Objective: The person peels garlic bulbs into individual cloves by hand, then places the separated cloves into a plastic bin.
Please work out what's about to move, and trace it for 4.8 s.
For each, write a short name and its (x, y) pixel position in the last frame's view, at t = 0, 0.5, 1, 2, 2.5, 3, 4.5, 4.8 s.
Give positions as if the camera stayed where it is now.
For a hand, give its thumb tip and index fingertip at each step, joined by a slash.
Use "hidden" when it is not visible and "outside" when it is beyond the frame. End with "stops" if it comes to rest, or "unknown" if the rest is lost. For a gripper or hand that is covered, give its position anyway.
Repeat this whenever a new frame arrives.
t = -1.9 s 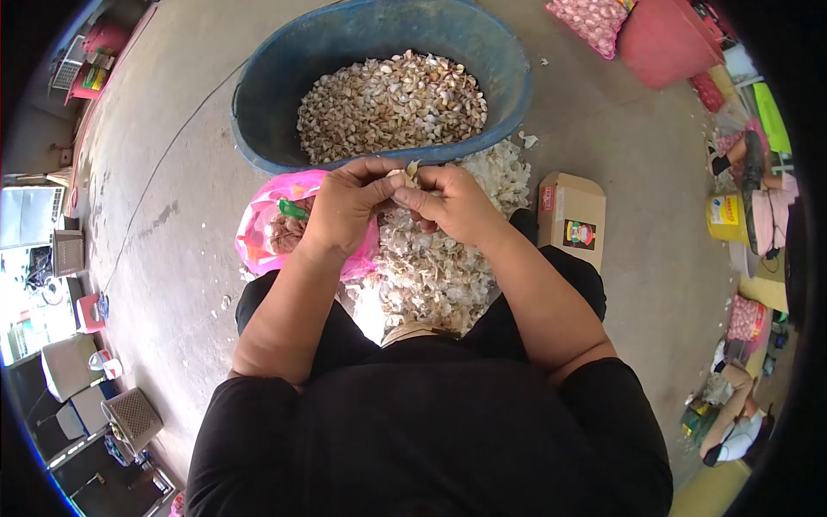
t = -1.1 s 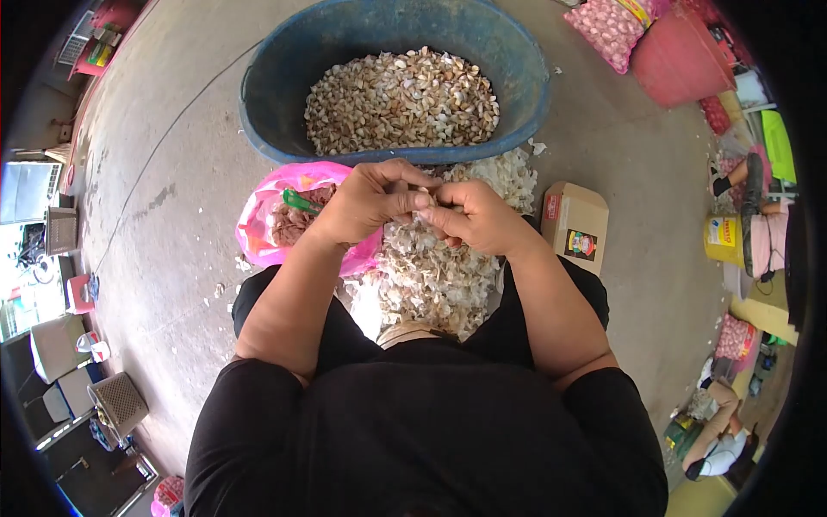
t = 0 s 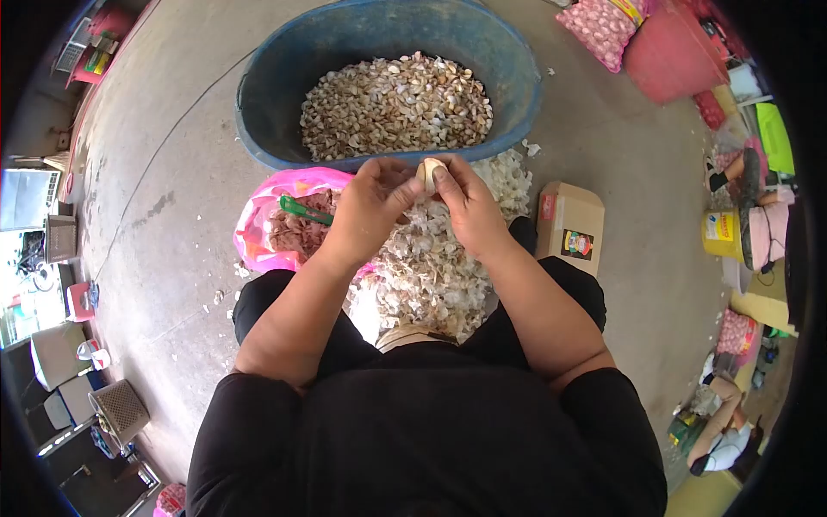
partly peeled garlic clove cluster: (432, 173) (413, 185) (428, 181) (430, 197) hidden hidden hidden hidden
left hand: (421, 190)/(410, 167) (405, 168)/(410, 175) (400, 157)/(409, 173) (411, 174)/(395, 184) (417, 238)/(401, 198) (334, 299)/(324, 273) (186, 197)/(206, 199) (195, 195)/(213, 188)
right hand: (436, 171)/(422, 171) (414, 174)/(416, 180) (412, 174)/(413, 176) (408, 206)/(415, 195) (422, 182)/(405, 189) (333, 207)/(337, 199) (309, 218)/(316, 218) (299, 224)/(305, 223)

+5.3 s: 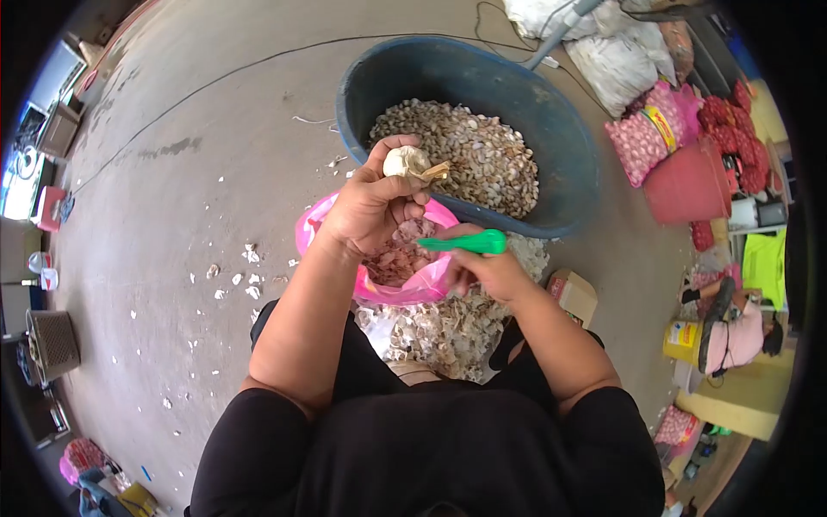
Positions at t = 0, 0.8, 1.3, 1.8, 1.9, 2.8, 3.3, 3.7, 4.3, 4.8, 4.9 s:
green utility knife: (465, 242) (534, 240) (560, 235) (530, 249) (536, 247) (427, 243) stops
whole garlic bulb: (406, 165) (508, 205) (509, 208) (510, 222) (507, 208) (460, 183) (512, 230) (523, 230) (545, 251) (537, 246) (528, 248)
left hand: (414, 178)/(417, 146) (504, 173)/(513, 193) (505, 169)/(519, 198) (517, 189)/(523, 224) (509, 173)/(521, 200) (462, 153)/(462, 170) (519, 199)/(513, 222) (525, 191)/(531, 223) (548, 223)/(540, 234) (545, 221)/(535, 238) (536, 232)/(523, 237)
right hand: (454, 256)/(440, 244) (548, 260)/(553, 232) (572, 254)/(578, 225) (557, 269)/(553, 244) (559, 265)/(559, 238) (474, 244)/(477, 222) (517, 237)/(516, 251) (534, 261)/(541, 264) (554, 244)/(555, 248) (547, 244)/(547, 251) (544, 247)/(543, 248)

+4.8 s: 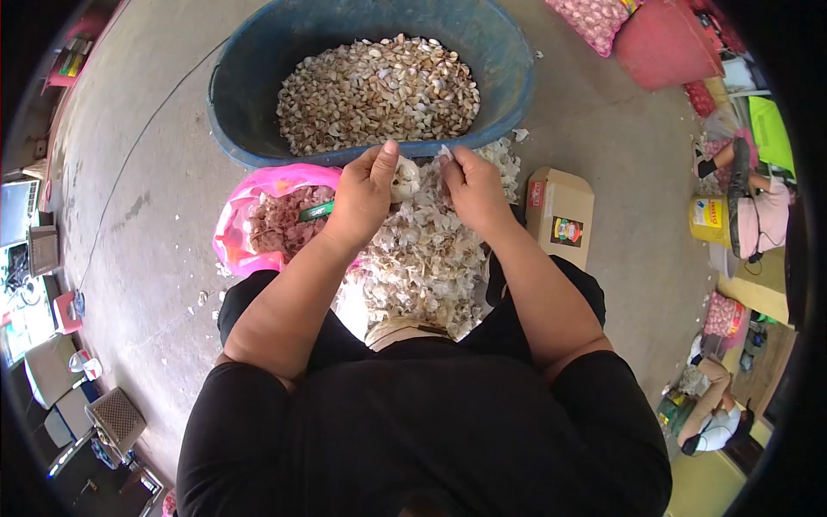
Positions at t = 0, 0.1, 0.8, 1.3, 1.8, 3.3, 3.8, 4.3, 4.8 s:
whole garlic bulb: (404, 178) (405, 182) (404, 180) (403, 178) (406, 182) (405, 170) (407, 170) (407, 176) (417, 164)
left hand: (394, 144)/(406, 166) (400, 160)/(399, 169) (396, 164)/(396, 178) (382, 149)/(398, 162) (405, 176)/(409, 174) (391, 165)/(397, 171) (401, 177)/(399, 176) (391, 180)/(391, 181) (392, 171)/(389, 170)
right hand: (437, 165)/(444, 172) (427, 172)/(432, 172) (401, 169)/(413, 176) (427, 140)/(416, 175) (411, 170)/(416, 171) (428, 147)/(423, 166) (410, 182)/(417, 183) (418, 161)/(409, 174) (430, 152)/(416, 163)

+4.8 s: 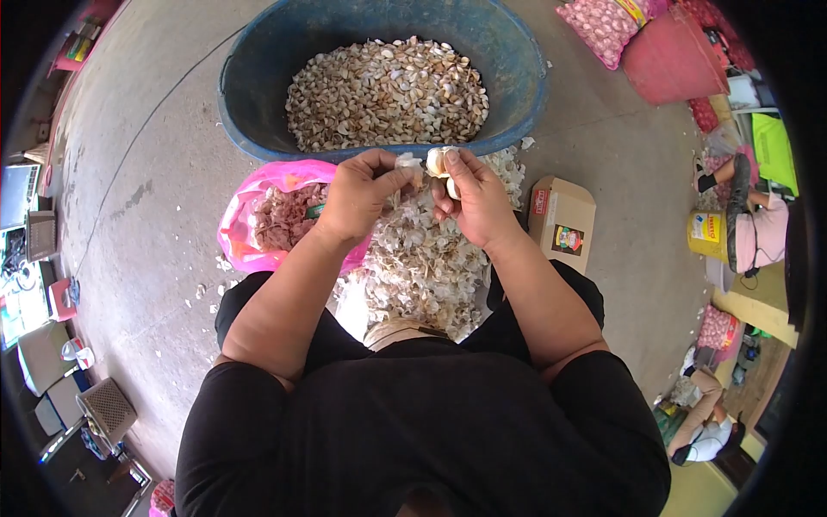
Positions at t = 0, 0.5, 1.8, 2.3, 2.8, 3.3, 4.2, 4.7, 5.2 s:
whole garlic bulb: (437, 167) (444, 170) (433, 200) (420, 187) (419, 187) (418, 190) (438, 185) (411, 207) (377, 177)
left hand: (411, 172)/(408, 171) (396, 165)/(401, 169) (419, 202)/(413, 204) (417, 187)/(413, 181) (414, 193)/(413, 182) (420, 199)/(419, 186) (422, 187)/(427, 194) (416, 202)/(413, 180) (365, 182)/(360, 161)
right hand: (450, 156)/(435, 166) (429, 181)/(434, 177) (417, 210)/(428, 202) (447, 184)/(437, 177) (437, 191)/(439, 196) (420, 184)/(429, 199) (439, 165)/(428, 167) (427, 180)/(409, 196) (375, 138)/(367, 169)

